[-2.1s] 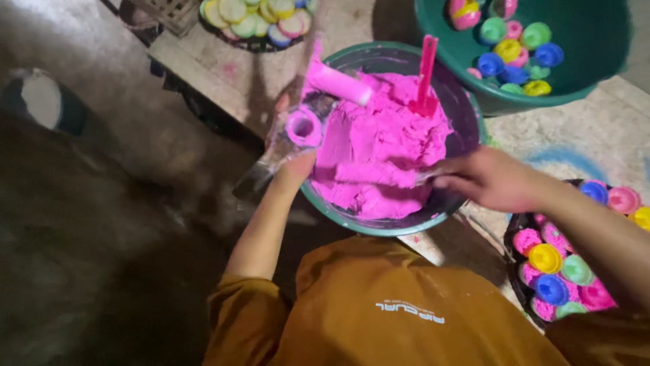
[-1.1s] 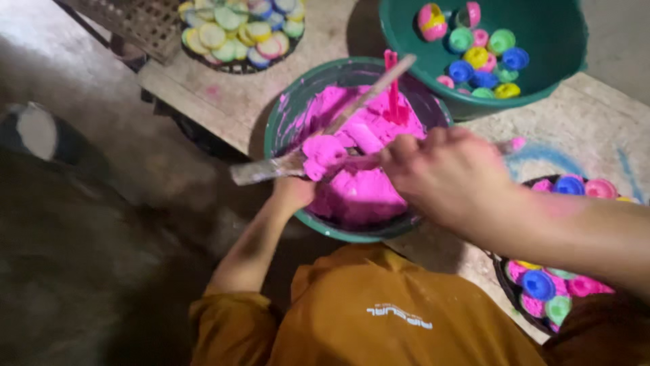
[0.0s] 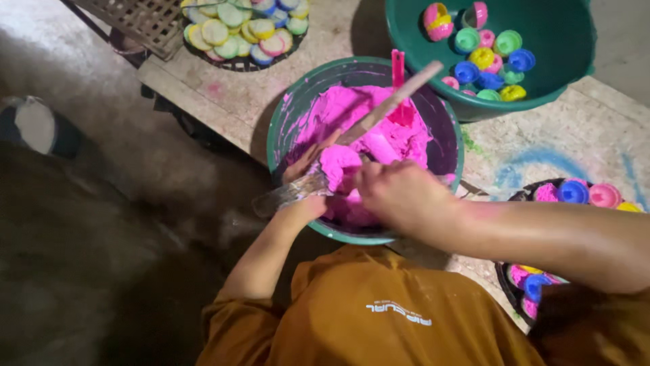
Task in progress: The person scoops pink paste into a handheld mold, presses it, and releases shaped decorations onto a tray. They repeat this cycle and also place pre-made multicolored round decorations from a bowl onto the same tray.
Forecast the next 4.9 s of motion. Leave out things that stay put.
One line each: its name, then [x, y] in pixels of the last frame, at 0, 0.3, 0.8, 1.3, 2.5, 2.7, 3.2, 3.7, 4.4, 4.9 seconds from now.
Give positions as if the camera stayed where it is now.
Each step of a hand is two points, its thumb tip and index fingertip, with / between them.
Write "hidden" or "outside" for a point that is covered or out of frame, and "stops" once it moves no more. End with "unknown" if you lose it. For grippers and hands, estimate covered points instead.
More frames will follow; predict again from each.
wooden hand press mold with brass tube: [333, 168] [306, 162] [309, 156] [327, 167] [283, 126] [286, 128] [287, 114] [425, 175] outside outside
paste-covered spatula knife: [357, 180] [387, 155] [386, 169] [353, 181] [340, 174] [360, 153] [361, 145] [409, 170] [506, 221] [506, 221]
left hand: [336, 164]/[332, 139] [323, 163]/[317, 146] [324, 161]/[308, 122] [339, 160]/[327, 124] [307, 135]/[275, 104] [305, 130]/[278, 92] [313, 127]/[308, 115] [408, 215]/[426, 198] outside outside
right hand: [379, 188]/[373, 173] [450, 171]/[426, 147] [426, 189]/[405, 161] [367, 177]/[365, 161] [358, 191]/[346, 163] [378, 169]/[368, 146] [374, 165]/[369, 142] [504, 168]/[498, 106] outside outside

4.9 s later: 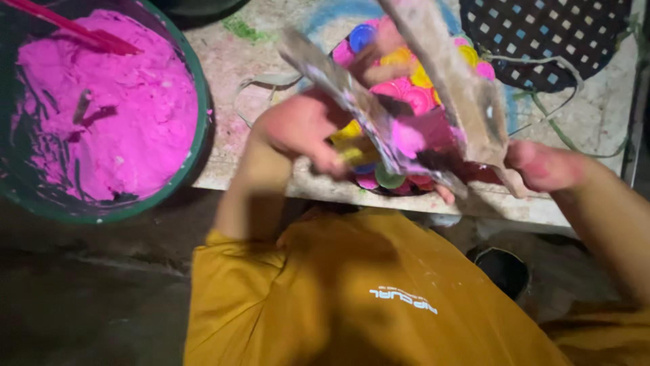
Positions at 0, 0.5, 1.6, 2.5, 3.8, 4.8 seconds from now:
wooden hand press mold with brass tube: [432, 127] [407, 112] [372, 102] [367, 88] [373, 76] [388, 73]
left hand: [364, 121]/[401, 75] [307, 71]/[317, 45] [281, 59]/[299, 53] [273, 30]/[294, 30] outside/[308, 11] [321, 19]/[357, 39]
right hand: [503, 148]/[437, 167] [468, 125]/[446, 159] [409, 122]/[417, 139] [405, 112]/[415, 131] [405, 97]/[406, 110] [421, 95]/[415, 117]

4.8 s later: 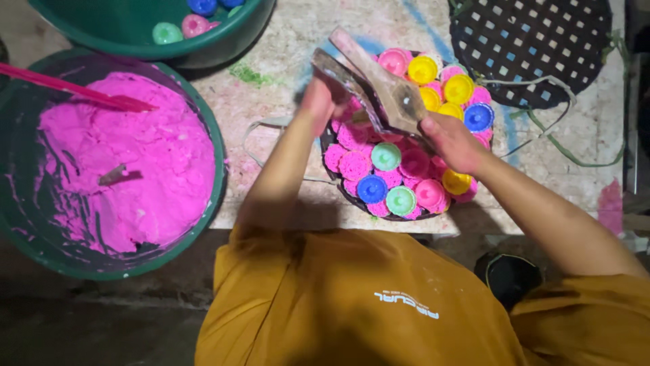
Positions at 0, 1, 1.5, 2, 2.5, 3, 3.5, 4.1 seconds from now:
wooden hand press mold with brass tube: [390, 100] [425, 93] [411, 92] [411, 91] [410, 86] [419, 87] [458, 67] [403, 305]
left hand: [322, 57]/[357, 70] [341, 28]/[369, 40] [336, 34]/[356, 50] [340, 36]/[358, 51] [342, 27]/[359, 43] [347, 34]/[382, 36] [381, 119]/[388, 89] [427, 258]/[444, 249]
right hand: [425, 119]/[421, 137] [463, 102]/[468, 144] [442, 104]/[448, 119] [442, 104]/[450, 121] [445, 100]/[447, 117] [453, 103]/[455, 127] [485, 106]/[470, 128] [489, 323]/[502, 264]

